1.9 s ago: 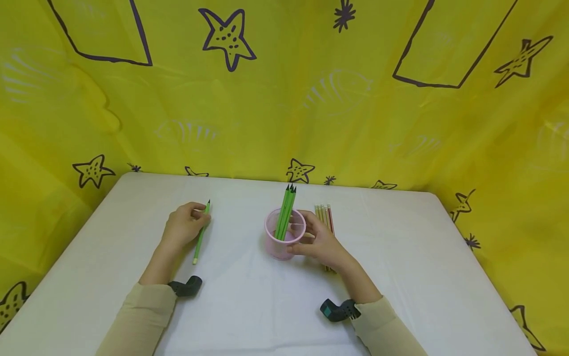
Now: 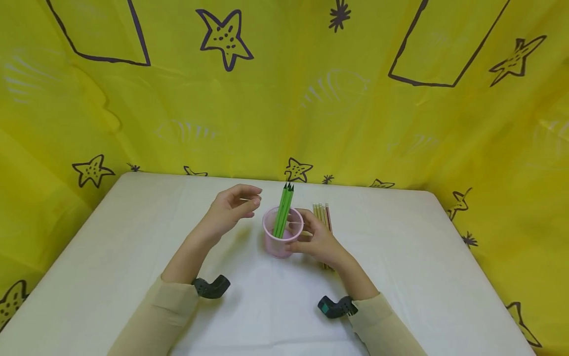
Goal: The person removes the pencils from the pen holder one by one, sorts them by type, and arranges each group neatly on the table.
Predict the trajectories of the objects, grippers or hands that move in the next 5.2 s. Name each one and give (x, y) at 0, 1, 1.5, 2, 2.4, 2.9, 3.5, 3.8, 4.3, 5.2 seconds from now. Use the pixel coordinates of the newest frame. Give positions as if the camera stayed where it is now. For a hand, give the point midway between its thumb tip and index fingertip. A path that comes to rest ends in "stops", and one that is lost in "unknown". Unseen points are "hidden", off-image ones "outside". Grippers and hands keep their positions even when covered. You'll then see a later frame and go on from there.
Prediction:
green pencil: (280, 212) (280, 212) (281, 212) (278, 211) (275, 210) (269, 212) (263, 207) (262, 206) (254, 201) (238, 197)
left hand: (264, 198) (288, 202) (290, 206) (287, 205) (284, 206) (276, 206) (269, 202) (267, 202) (257, 196) (243, 189)

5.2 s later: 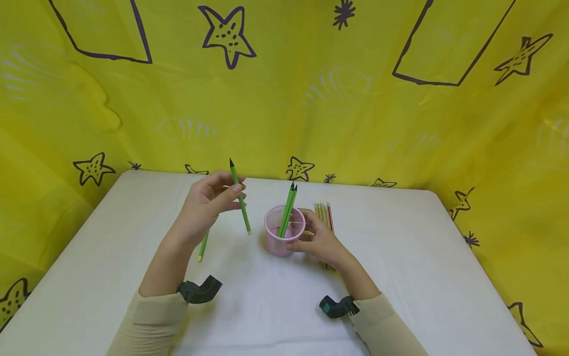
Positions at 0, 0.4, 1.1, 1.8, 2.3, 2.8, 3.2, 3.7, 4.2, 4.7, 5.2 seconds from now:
green pencil: (240, 197) (233, 194) (211, 194) (207, 206) (200, 218) (197, 225) (197, 228) (205, 229) stops
left hand: (246, 188) (240, 185) (220, 181) (218, 190) (213, 203) (211, 210) (209, 215) (208, 210) (233, 202) (264, 205) (284, 196)

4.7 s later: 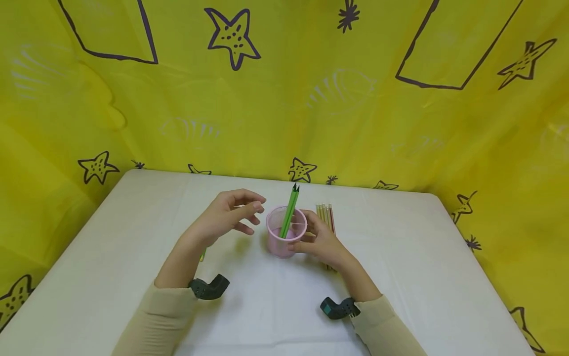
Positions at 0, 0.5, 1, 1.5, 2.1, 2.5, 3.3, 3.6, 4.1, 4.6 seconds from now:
green pencil: (288, 211) (288, 211) (287, 211) (284, 211) (271, 204) (262, 198) (246, 190) (238, 192) (237, 203) (229, 208)
left hand: (267, 205) (286, 197) (295, 198) (291, 200) (270, 188) (258, 180) (244, 175) (239, 175) (241, 183) (235, 185)

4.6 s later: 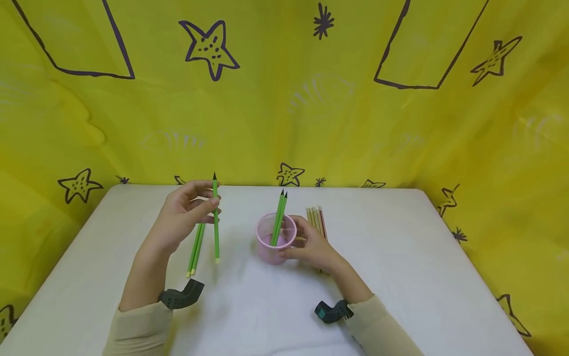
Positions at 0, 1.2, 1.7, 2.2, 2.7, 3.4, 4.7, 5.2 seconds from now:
green pencil: hidden (196, 221) (199, 222) (200, 226) (200, 231) (200, 234) (205, 235) (225, 232)
left hand: (221, 195) (213, 197) (212, 200) (211, 205) (211, 210) (211, 214) stops

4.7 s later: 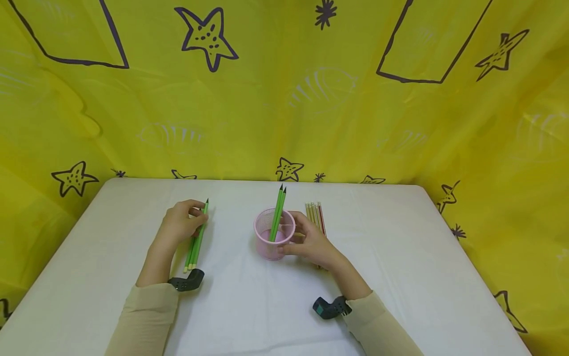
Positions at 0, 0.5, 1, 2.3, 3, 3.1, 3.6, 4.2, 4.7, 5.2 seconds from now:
green pencil: (200, 234) (217, 239) stops
green pencil: (276, 213) (276, 213) (276, 213) (276, 213) (277, 212) (273, 211) (263, 213) (260, 214) (252, 208) (247, 203)
green pencil: (279, 214) (279, 214) (279, 214) (279, 214) (279, 214) (277, 212) (267, 213) (271, 213) stops
left hand: (208, 212) (208, 210) (220, 204) (277, 220) (286, 225) (285, 223) (273, 221) (267, 221) (255, 208) (246, 199)

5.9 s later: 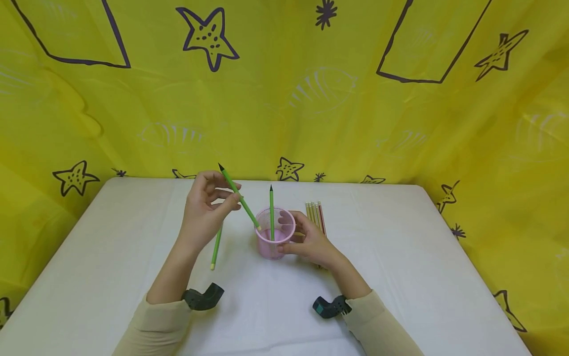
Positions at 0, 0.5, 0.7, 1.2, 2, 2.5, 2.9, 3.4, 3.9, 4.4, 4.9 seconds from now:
green pencil: (240, 198) (236, 199) (232, 198) (220, 199) (214, 202) (213, 203) (210, 204) (205, 208) (203, 217) (205, 226) (205, 228)
left hand: (237, 189) (234, 186) (231, 186) (220, 184) (215, 184) (215, 185) (212, 185) (208, 191) (209, 198) (211, 206) (210, 209)

